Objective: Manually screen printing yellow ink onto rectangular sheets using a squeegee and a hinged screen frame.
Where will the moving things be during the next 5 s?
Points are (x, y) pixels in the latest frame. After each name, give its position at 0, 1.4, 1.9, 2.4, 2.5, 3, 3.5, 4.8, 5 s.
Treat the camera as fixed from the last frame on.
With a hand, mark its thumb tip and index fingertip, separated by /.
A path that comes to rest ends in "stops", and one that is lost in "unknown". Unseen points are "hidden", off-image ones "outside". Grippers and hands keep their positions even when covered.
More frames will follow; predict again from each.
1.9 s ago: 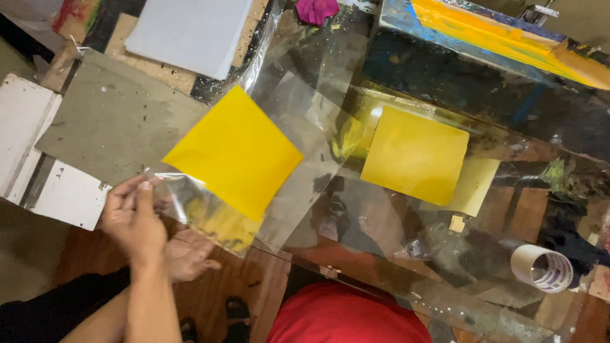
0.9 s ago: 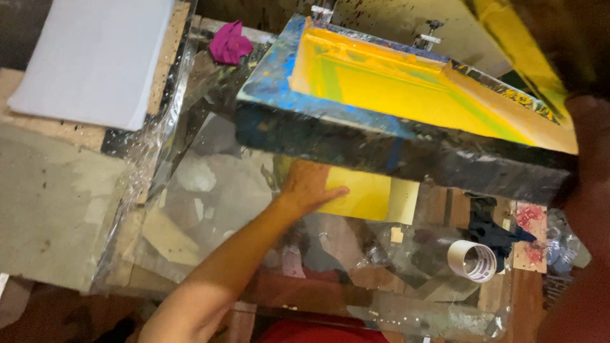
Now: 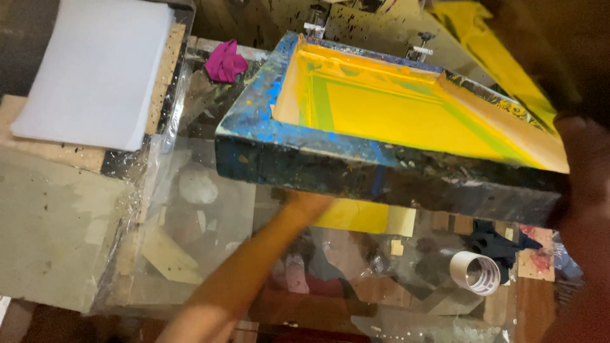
wooden squeegee: hidden (544, 43) (555, 50) (551, 51) (547, 50) (551, 59) (550, 56) (553, 51) (546, 43)
left hand: (356, 216)/(337, 201) (366, 244)/(366, 211) (351, 217)/(350, 190) (335, 207)/(333, 184) (335, 205)/(333, 182) (341, 205)/(336, 181) (344, 198)/(337, 173) (371, 222)/(351, 186) (371, 223)/(350, 186)

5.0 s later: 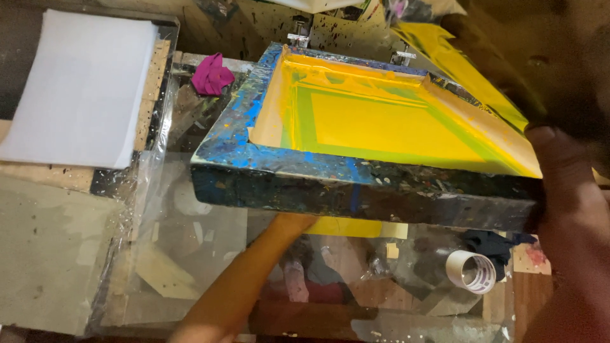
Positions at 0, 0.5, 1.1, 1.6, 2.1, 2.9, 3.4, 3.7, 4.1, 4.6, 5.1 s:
hinged screen printing frame: (367, 129) (375, 139) (373, 134) (377, 136) (382, 138) (373, 137) (372, 136) (380, 170) (353, 190) (345, 187) (345, 187)
wooden squeegee: (510, 65) (512, 72) (520, 64) (520, 68) (522, 74) (507, 84) (512, 84) (444, 205) (394, 248) (379, 129) (363, 89)
left hand: (366, 235)/(344, 199) (344, 244)/(356, 215) (321, 216)/(325, 195) (325, 205)/(324, 185) (343, 221)/(336, 197) (352, 339)/(357, 300) (386, 342)/(417, 328) (317, 295)/(317, 262) (294, 306)/(295, 316) (294, 299)/(291, 318) (315, 316)/(299, 300)
right hand: (540, 129)/(529, 130) (544, 131)/(540, 135) (550, 131)/(534, 136) (551, 133)/(530, 148) (547, 137)/(536, 133) (538, 139)/(520, 149) (535, 148)/(599, 93) (487, 227)/(508, 208) (413, 266)/(400, 231) (381, 142)/(376, 114) (363, 101)/(358, 78)

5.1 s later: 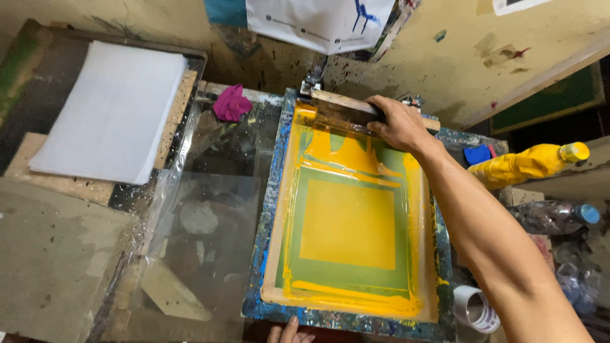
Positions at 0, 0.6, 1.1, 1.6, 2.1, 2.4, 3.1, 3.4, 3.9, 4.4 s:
wooden squeegee: (370, 115) (366, 180) (368, 302) (368, 224) (364, 233) (363, 292) (361, 149) (362, 119) (364, 111) (368, 114)
left hand: (314, 337)/(300, 320) (295, 319)/(293, 336) (294, 326)/(295, 322) (298, 321)/(298, 324) (297, 322)/(297, 338) (296, 323)/(298, 334) (299, 322)/(299, 328) (300, 322)/(297, 337) (312, 341)/(303, 322) (294, 322)/(285, 338)
right hand: (370, 126)/(366, 104) (365, 189)/(355, 169) (377, 321)/(360, 288) (376, 233)/(358, 206) (367, 247)/(354, 217) (359, 306)/(348, 274) (364, 157)/(357, 133) (367, 127)/(359, 107) (366, 123)/(361, 86) (510, 306)/(516, 288)

